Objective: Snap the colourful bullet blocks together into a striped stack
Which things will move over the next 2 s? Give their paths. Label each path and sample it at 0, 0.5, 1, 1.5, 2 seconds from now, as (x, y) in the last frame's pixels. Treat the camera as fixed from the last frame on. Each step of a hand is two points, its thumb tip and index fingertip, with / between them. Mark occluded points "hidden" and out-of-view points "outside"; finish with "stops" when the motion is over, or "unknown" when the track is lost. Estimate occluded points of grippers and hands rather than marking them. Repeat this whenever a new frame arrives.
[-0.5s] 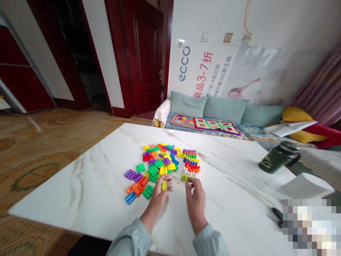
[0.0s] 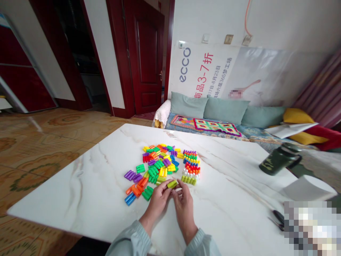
lime green bullet block: (172, 183) (177, 187) (179, 192) (178, 189) (204, 182)
left hand: (172, 187)/(173, 179) (177, 194)/(176, 197) (177, 191)/(176, 203) (175, 190)/(175, 201) (176, 192)/(179, 196)
right hand: (176, 191)/(177, 180) (179, 189)/(178, 183) (181, 186)/(175, 187) (180, 190)/(179, 187) (206, 182)/(205, 179)

